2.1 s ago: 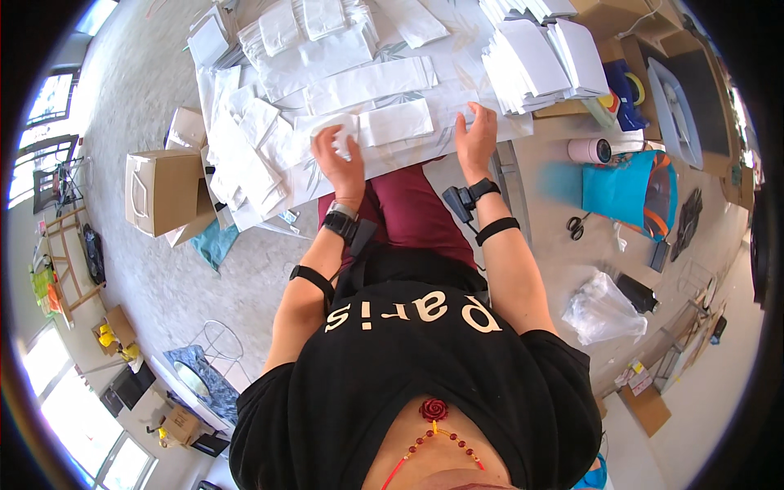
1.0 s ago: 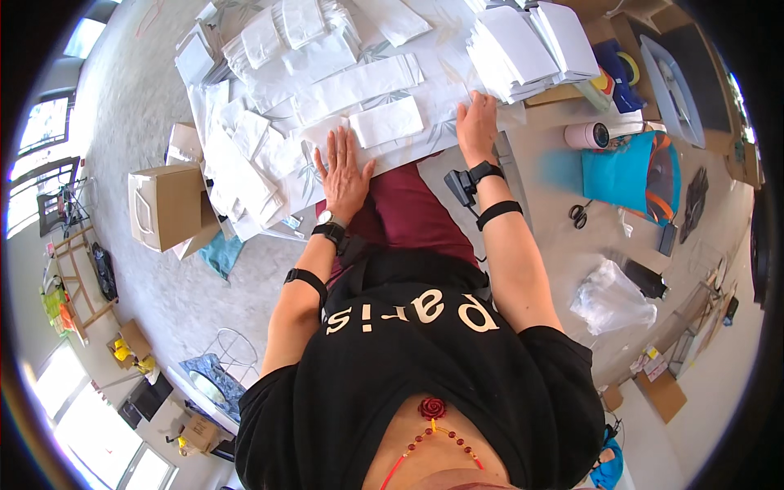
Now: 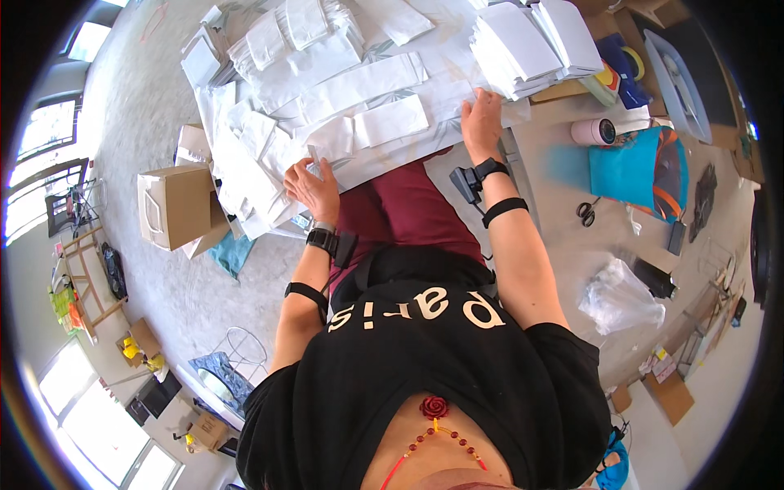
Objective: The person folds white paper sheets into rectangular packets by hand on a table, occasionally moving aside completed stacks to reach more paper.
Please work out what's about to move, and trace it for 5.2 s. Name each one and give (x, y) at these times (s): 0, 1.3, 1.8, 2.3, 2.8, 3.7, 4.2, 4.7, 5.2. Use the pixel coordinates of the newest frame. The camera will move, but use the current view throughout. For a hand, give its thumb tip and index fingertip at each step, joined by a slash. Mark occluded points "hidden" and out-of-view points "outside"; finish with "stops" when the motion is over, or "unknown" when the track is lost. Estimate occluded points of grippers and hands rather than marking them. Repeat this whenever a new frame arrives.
long white paper strip: (364, 129) (364, 129) (364, 129) (363, 127) (366, 126) (373, 125) (367, 126) (377, 120) (382, 120)
left hand: (325, 162)/(311, 160) (325, 157)/(317, 159) (321, 155)/(316, 159) (322, 153)/(308, 149) (416, 123)/(412, 101) (421, 123)/(415, 98) (416, 120)/(413, 102) (376, 114)/(378, 117) (372, 123)/(368, 125)
right hand: (465, 103)/(477, 91) (465, 102)/(478, 90) (466, 103)/(478, 92) (466, 103)/(479, 91) (466, 102)/(479, 91) (455, 100)/(462, 98) (413, 111)/(414, 103) (389, 134)/(390, 121) (432, 107)/(431, 99)

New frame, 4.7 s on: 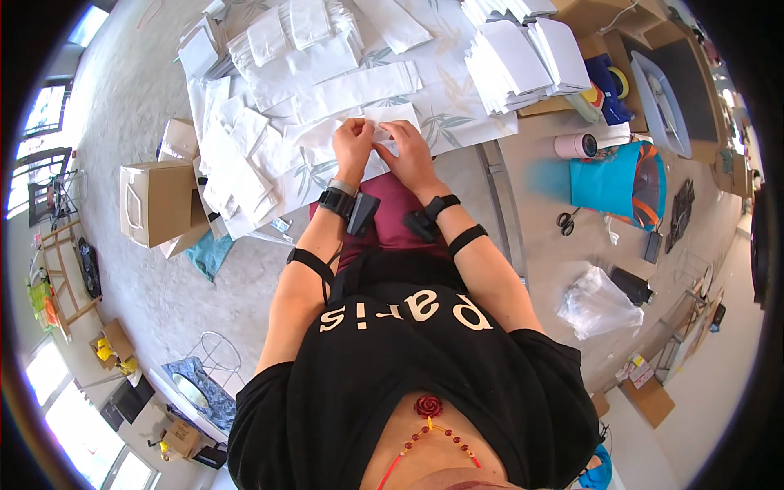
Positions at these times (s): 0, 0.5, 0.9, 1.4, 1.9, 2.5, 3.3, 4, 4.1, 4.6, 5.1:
long white paper strip: (370, 125) (374, 125) (374, 126) (372, 128) (388, 127) (354, 133) (322, 118) (365, 101) (376, 101) (398, 118) (401, 120)
left hand: (371, 118)/(372, 122) (365, 127)/(360, 129) (363, 127)/(358, 130) (361, 129)/(356, 131) (396, 150)/(378, 118) (306, 142)/(294, 155) (326, 124)/(299, 111) (342, 150)/(309, 135) (342, 150)/(315, 135) (343, 150)/(334, 141) (344, 150)/(336, 141)
right hand: (383, 139)/(385, 126) (425, 116)/(424, 108) (409, 116)/(405, 108) (411, 123)/(406, 109) (412, 133)/(405, 108) (415, 132)/(406, 106) (311, 123)/(324, 102) (407, 70)/(408, 67) (426, 72)/(426, 69) (460, 96)/(461, 93) (469, 101)/(472, 97)

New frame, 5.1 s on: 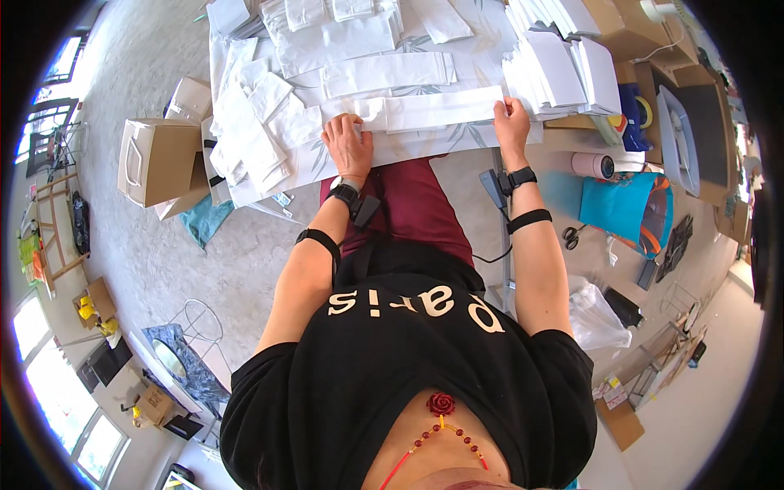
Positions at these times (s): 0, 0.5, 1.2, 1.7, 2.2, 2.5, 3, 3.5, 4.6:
long white paper strip: (426, 110) (424, 112) (385, 113) (382, 113) (375, 109) (376, 110) (374, 114) (369, 118) (368, 118)
right hand: (497, 102)/(500, 99) (496, 109)/(500, 105) (397, 116)/(394, 106) (392, 121)/(391, 108) (386, 128)/(383, 105) (386, 129)/(382, 104) (391, 126)/(386, 100) (388, 113)/(397, 109) (390, 111)/(398, 110)

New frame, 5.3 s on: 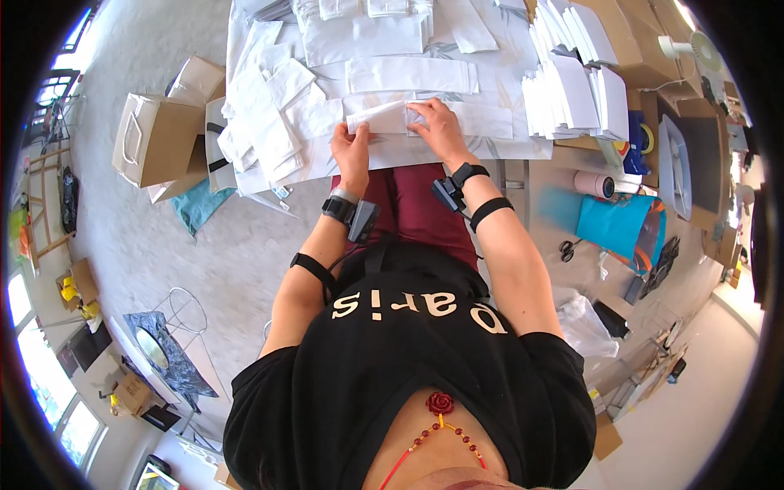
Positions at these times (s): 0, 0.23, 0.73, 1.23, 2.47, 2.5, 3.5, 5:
long white paper strip: (390, 118) (397, 113) (410, 108) (446, 119) (447, 116) (447, 116) (487, 120) (487, 120)
left hand: (364, 123)/(362, 122) (374, 117)/(375, 112) (390, 113)/(392, 109) (425, 108)/(420, 115) (437, 151)/(415, 110) (437, 151)/(415, 110) (437, 86)/(434, 84) (401, 106)/(398, 99)
right hand: (410, 126)/(408, 106) (407, 131)/(405, 107) (405, 129)/(404, 105) (450, 118)/(456, 105) (456, 116)/(461, 103) (456, 116)/(461, 103) (439, 125)/(438, 110) (411, 103)/(411, 97)

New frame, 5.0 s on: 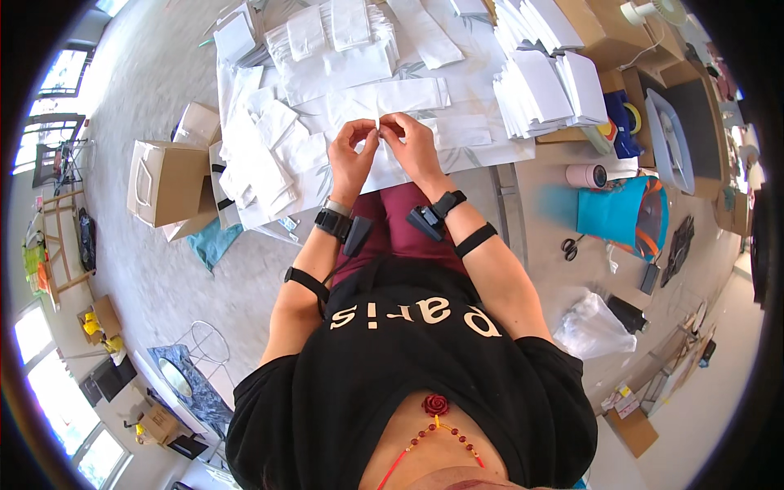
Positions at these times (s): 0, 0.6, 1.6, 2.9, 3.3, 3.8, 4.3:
thin white paper strip: (376, 108) (366, 110) (328, 115) (262, 113) (309, 106) (363, 121) (388, 125)
thin white paper strip: hidden hidden (387, 131) (360, 79) (352, 101) stops
left hand: (375, 131)/(372, 125) (365, 133)/(362, 129) (303, 123)/(303, 122) (252, 134)/(254, 132) (299, 122)/(299, 120) (363, 133)/(361, 127) (385, 137)/(382, 129)
right hand: (382, 128)/(382, 122) (370, 131)/(373, 124) (425, 125)/(421, 125) (424, 71)/(416, 74) (376, 100)/(379, 84) (373, 130)/(371, 124) (398, 129)/(393, 129)

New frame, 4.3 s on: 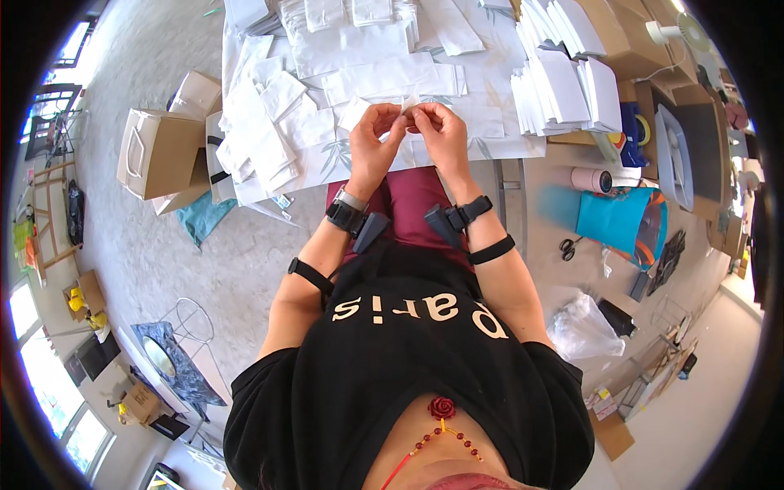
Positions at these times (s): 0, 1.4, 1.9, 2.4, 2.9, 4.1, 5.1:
thin white paper strip: (404, 107) (398, 104) (402, 108) (399, 107) (397, 117) (397, 122) (392, 124)
left hand: (401, 119)/(398, 110) (389, 117)/(388, 113) (394, 120)/(392, 114) (398, 119)/(392, 110) (380, 115)/(382, 110) (355, 121)/(340, 117) (340, 127)/(334, 132)
right hand: (414, 112)/(409, 111) (399, 118)/(402, 113) (409, 117)/(409, 113) (403, 119)/(406, 113) (411, 118)/(412, 113) (444, 136)/(447, 135) (445, 127)/(457, 121)

